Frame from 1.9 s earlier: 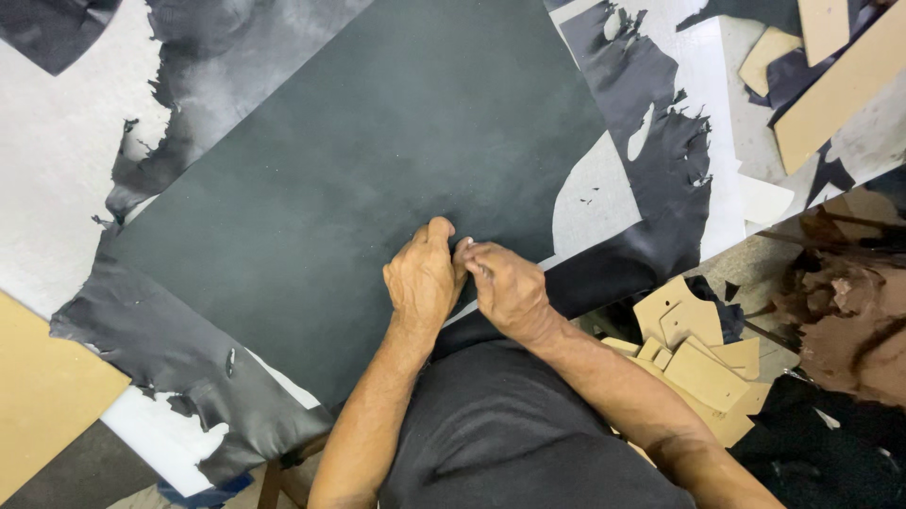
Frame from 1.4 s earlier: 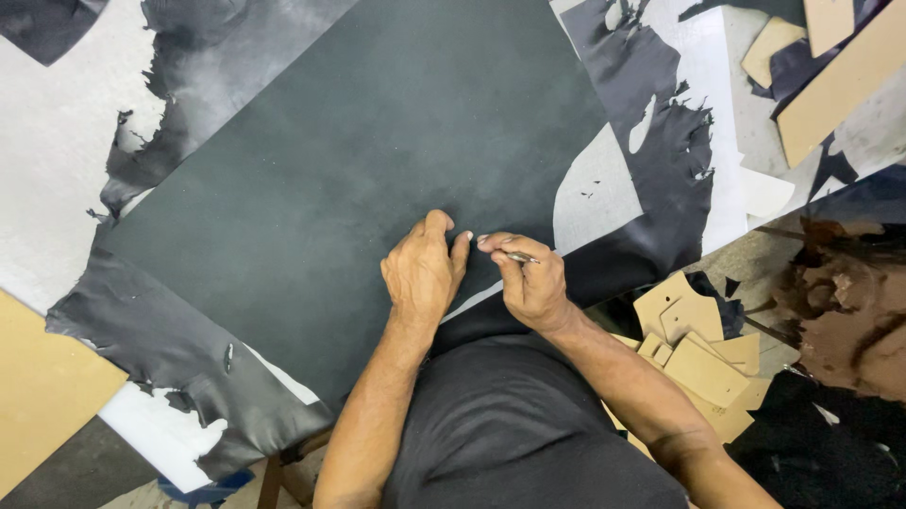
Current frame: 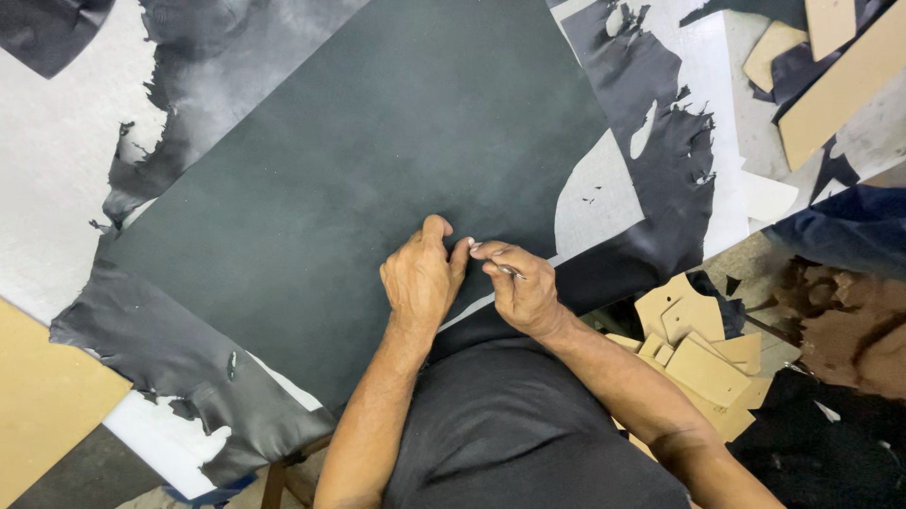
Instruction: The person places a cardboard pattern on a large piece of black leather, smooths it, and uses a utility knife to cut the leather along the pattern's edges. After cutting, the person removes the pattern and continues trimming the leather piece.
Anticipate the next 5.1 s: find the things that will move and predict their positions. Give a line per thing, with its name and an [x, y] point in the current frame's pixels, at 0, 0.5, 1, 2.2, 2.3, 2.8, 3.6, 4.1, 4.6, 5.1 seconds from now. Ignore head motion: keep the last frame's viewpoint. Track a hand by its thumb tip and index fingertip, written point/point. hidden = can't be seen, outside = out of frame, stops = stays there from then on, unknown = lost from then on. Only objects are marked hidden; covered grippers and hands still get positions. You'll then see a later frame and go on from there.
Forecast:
slim metal utility knife: [504, 269] [491, 264] [511, 267] [496, 273] [485, 283] [528, 260] [488, 280] [518, 267] [486, 282] [522, 266]
right hand: [473, 249]/[484, 238] [473, 241]/[484, 231] [479, 252]/[493, 237] [462, 251]/[475, 240] [455, 254]/[469, 249] [495, 239]/[501, 229] [449, 245]/[467, 238] [481, 243]/[486, 227] [447, 253]/[463, 245] [495, 245]/[498, 232]

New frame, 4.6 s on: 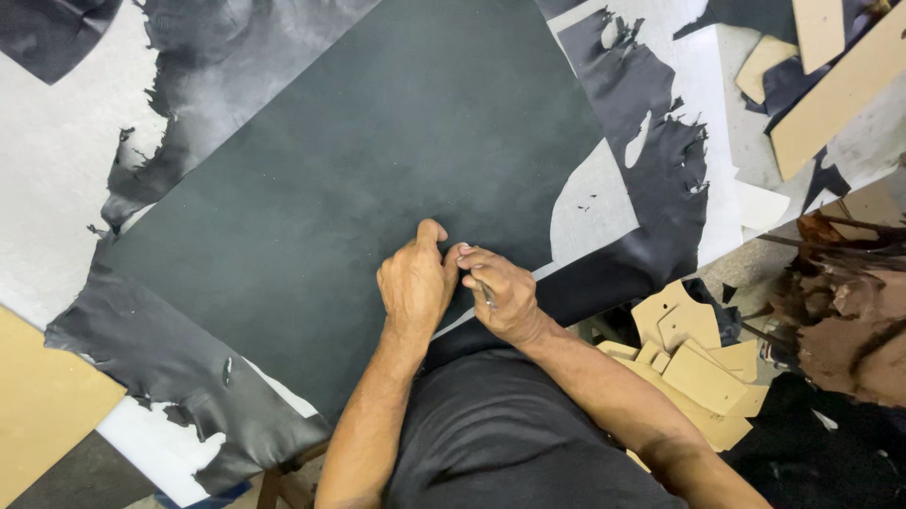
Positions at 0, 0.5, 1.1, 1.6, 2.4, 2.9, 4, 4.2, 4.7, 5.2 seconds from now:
slim metal utility knife: [483, 288] [519, 273] [499, 278] [505, 256] [501, 292] [529, 269] [488, 302] [484, 293] [522, 274] [598, 187]
left hand: [460, 239]/[439, 234] [460, 241]/[437, 234] [459, 240]/[441, 240] [453, 232]/[439, 232] [453, 236]/[440, 237] [452, 230]/[437, 230] [463, 238]/[438, 222] [461, 231]/[434, 216] [453, 237]/[412, 213] unknown
right hand: [444, 260]/[460, 251] [492, 252]/[495, 239] [461, 260]/[471, 245] [478, 241]/[481, 228] [457, 267]/[469, 251] [500, 246]/[496, 230] [452, 272]/[468, 265] [456, 270]/[470, 263] [509, 271]/[505, 267] [583, 183]/[585, 180]

